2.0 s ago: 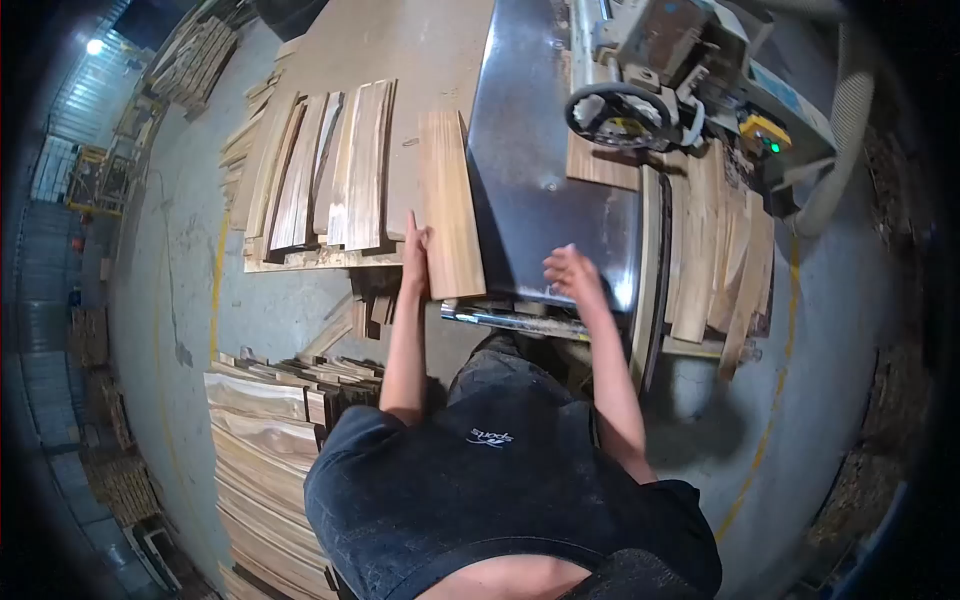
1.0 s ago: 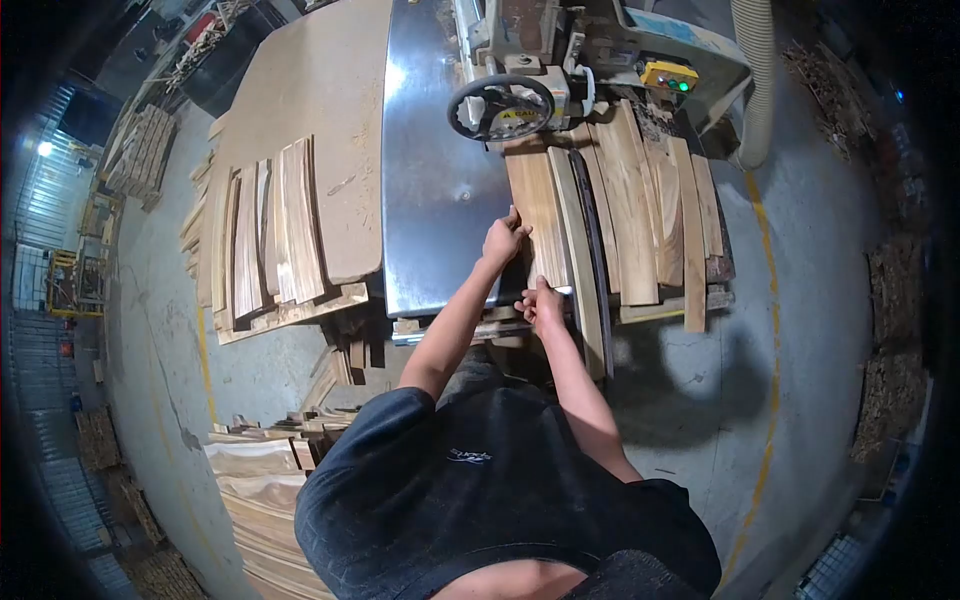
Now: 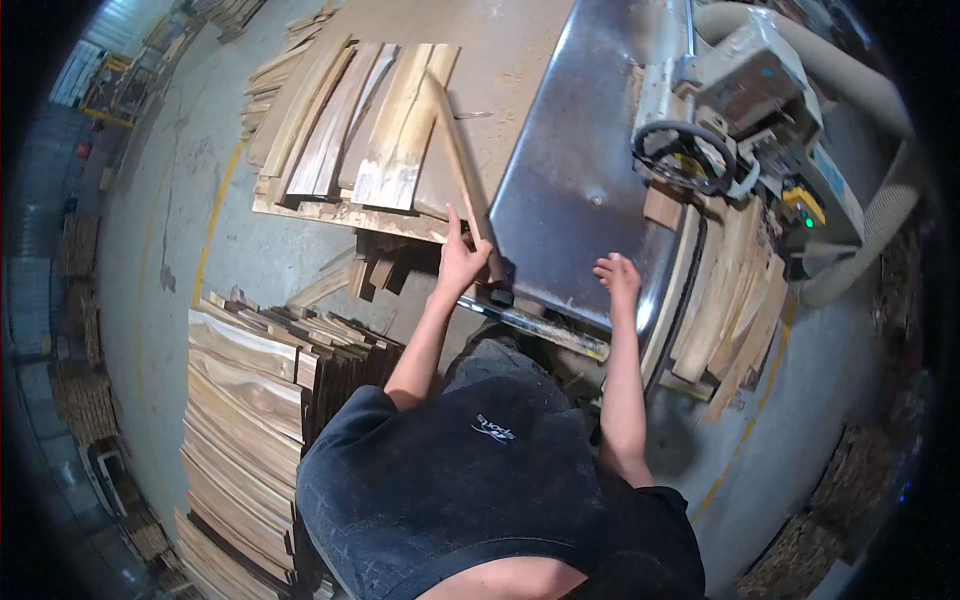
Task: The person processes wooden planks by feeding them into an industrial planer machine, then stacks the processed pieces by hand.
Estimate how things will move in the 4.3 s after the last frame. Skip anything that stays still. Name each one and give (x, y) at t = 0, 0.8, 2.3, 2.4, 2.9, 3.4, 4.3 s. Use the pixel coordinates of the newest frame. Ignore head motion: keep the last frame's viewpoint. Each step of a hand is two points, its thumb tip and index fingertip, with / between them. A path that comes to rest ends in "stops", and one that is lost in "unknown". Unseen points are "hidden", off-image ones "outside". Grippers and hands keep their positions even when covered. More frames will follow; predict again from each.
wide pinkish-brown plank: (462, 172) (634, 288) (668, 192) stops
cracked pale yellow plank: (405, 127) (405, 127) (405, 127) (405, 127) (405, 127) (415, 123) (585, 311)
left hand: (486, 244)/(443, 206) (612, 343)/(605, 302) (463, 10)/outside (407, 12)/outside (269, 56)/(246, 38) (435, 182)/(399, 143) (576, 370)/(572, 347)
right hand: (616, 255)/(609, 256) (602, 376)/(583, 374) (659, 237)/(643, 245) (657, 239)/(643, 245) (654, 240)/(646, 240) (635, 245)/(627, 248) (569, 393)/(566, 375)

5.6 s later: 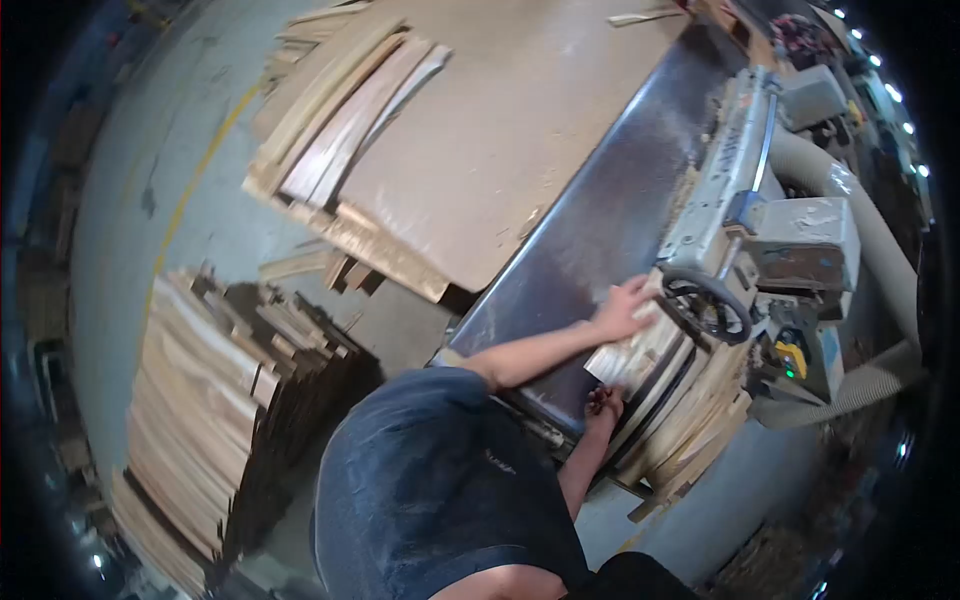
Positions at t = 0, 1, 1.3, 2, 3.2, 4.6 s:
yellowish-tan wooden plank: (322, 102) (392, 81) (447, 191) (583, 431) (654, 343) hidden
orange-brown wooden plank: hidden (403, 94) (447, 215) (479, 344) (494, 258) (640, 407)
wide whitish grained plank: (354, 120) (354, 120) (495, 179) (484, 173) stops
left hand: (652, 316)/(652, 290) (394, 143)/(361, 112) (459, 223)/(438, 192) (549, 430)/(552, 398) (491, 341)/(456, 293) (607, 424)/(618, 393)
right hand: (626, 378)/(606, 387) (646, 333)/(633, 337) (623, 351)/(612, 352) (517, 474)/(512, 463) (647, 355)/(623, 353) (557, 449)/(543, 440)

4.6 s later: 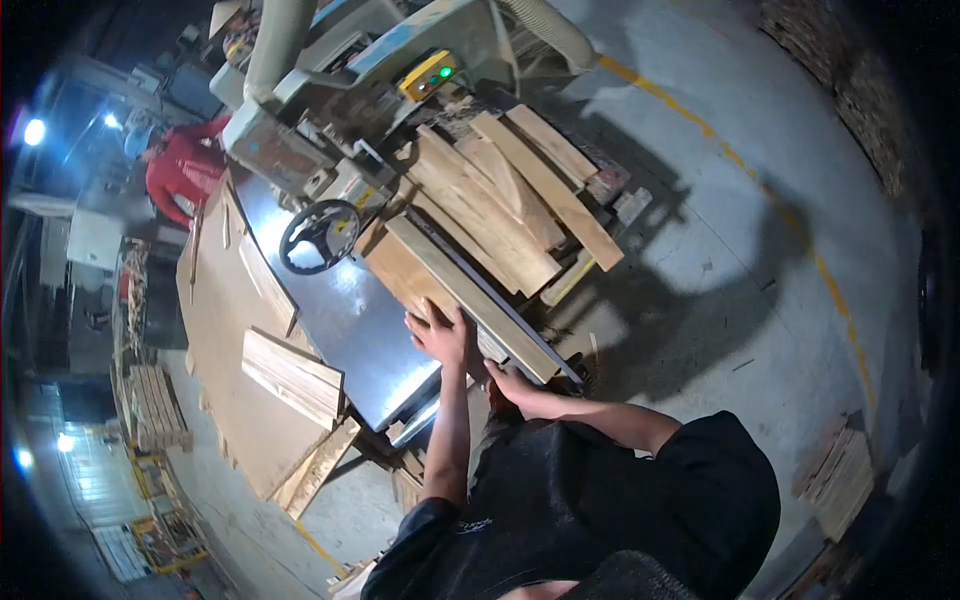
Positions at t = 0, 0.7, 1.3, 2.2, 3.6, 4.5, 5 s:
wide pinkish-brown plank: (267, 282) (267, 282) (274, 297) (436, 327) (370, 255) hidden hidden
cracked pale yellow plank: hidden (295, 231) (295, 231) (295, 231) (317, 267) (433, 310) (416, 290)
orange-brown wooden plank: (417, 285) (403, 269) (383, 253) hidden hidden hidden hidden
left hand: (458, 308)/(423, 299) (331, 272)/(324, 265) (312, 295)/(287, 303) (485, 362)/(456, 348) (338, 324)/(321, 321) (470, 377)/(431, 368) (431, 338)/(400, 328)
right hand: (486, 360)/(490, 367) (418, 285)/(421, 310) (372, 249)/(377, 267) (511, 392)/(508, 398) (381, 286)/(388, 294) (494, 378)/(493, 355) (456, 339)/(458, 318)

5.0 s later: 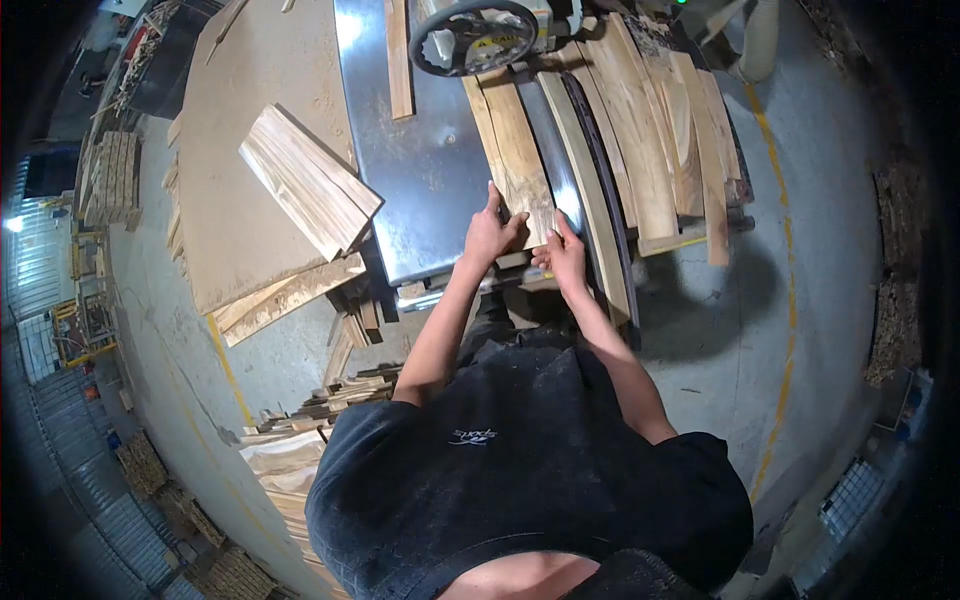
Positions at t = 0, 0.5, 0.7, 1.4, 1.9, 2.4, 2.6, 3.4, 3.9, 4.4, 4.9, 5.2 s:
cracked pale yellow plank: (510, 153) (504, 124) (502, 112) hidden hidden hidden hidden hidden hidden hidden hidden hidden
yellowish-tan wooden plank: hidden hidden hidden (356, 71) (350, 94) (375, 182) (427, 206) (547, 155) (534, 119) (527, 98) hidden hidden
orange-brown wooden plank: hidden hidden hidden hidden hidden hidden hidden (320, 28) (320, 28) (323, 36) (351, 89) (377, 73)
narrow pinkish wood strip: (398, 57) (392, 42) (388, 44) (430, 133) (386, 127) outside outside outside outside outside (299, 68) (316, 69)
left hand: (525, 217)/(487, 186) (426, 105)/(412, 93) (395, 109)/(390, 107) (428, 195)/(426, 183) (339, 141)/(325, 125) (409, 244)/(402, 222) (476, 287)/(450, 250) (560, 194)/(526, 165) (407, 69)/(407, 73) (340, 49)/(301, 57) (361, 104)/(342, 99) (409, 134)/(373, 117)
right hand: (549, 233)/(556, 212) (529, 160)/(540, 147) (519, 134)/(539, 121) (465, 218)/(460, 224) (440, 205)/(444, 222) (391, 174)/(396, 150) (487, 283)/(488, 276) (561, 235)/(549, 251) (542, 159)/(530, 180) (525, 132)/(523, 158) (529, 140)/(525, 156) (531, 143)/(523, 154)

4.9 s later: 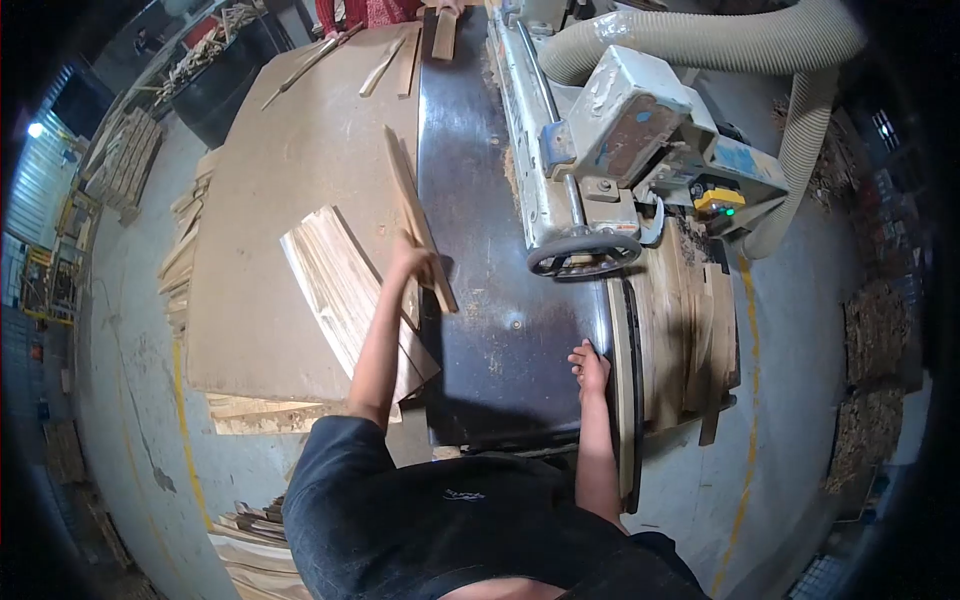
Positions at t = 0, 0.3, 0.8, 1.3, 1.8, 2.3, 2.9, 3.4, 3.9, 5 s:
orange-brown wooden plank: (426, 232) (469, 237) (484, 263) (484, 297) (484, 297) (484, 297) (484, 297) (484, 297) (484, 297) (474, 308)
narrow pinkish wood strip: (405, 210) (448, 244) (462, 268) (446, 296) (445, 292) (448, 292) (448, 291) (444, 286) (384, 126) hidden
left hand: (433, 254)/(413, 238) (483, 312)/(454, 284) (495, 335)/(468, 308) (444, 345)/(444, 347) (436, 332)/(442, 351) (440, 334)/(443, 345) (439, 332)/(443, 346) (435, 336)/(441, 353) (371, 163)/(359, 167) (467, 338)/(464, 322)

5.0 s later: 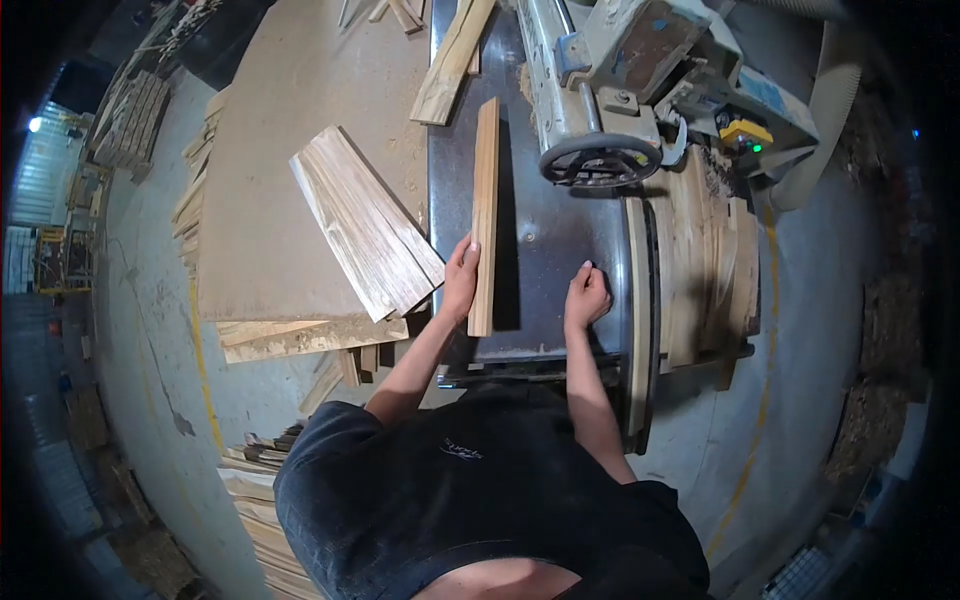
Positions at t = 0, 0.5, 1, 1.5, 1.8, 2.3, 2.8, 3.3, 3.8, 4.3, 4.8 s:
cracked pale yellow plank: (453, 57) (453, 57) (453, 57) (453, 57) (453, 57) (461, 8) (480, 58) (479, 158) outside outside outside
orange-brown wooden plank: (485, 217) (556, 282) (608, 276) (609, 242) (612, 232) hidden hidden hidden hidden hidden hidden
left hand: (476, 246)/(474, 232) (571, 344)/(546, 314) (619, 295)/(602, 275) (610, 216)/(593, 197) (476, 143)/(454, 133) (474, 49)/(445, 32) (493, 127)/(469, 102) (483, 245)/(460, 226) (472, 35)/(443, 22) (482, 35)/(454, 22) (461, 39)/(458, 32)
right hand: (589, 263)/(585, 277) (563, 387)/(556, 388) (605, 352)/(592, 366) (605, 276)/(585, 300) (606, 273)/(584, 299) (602, 286)/(580, 301) (603, 287)/(581, 291) (603, 296)/(597, 281) (590, 294)/(590, 286) (585, 291)/(587, 296) (583, 296)/(586, 302)

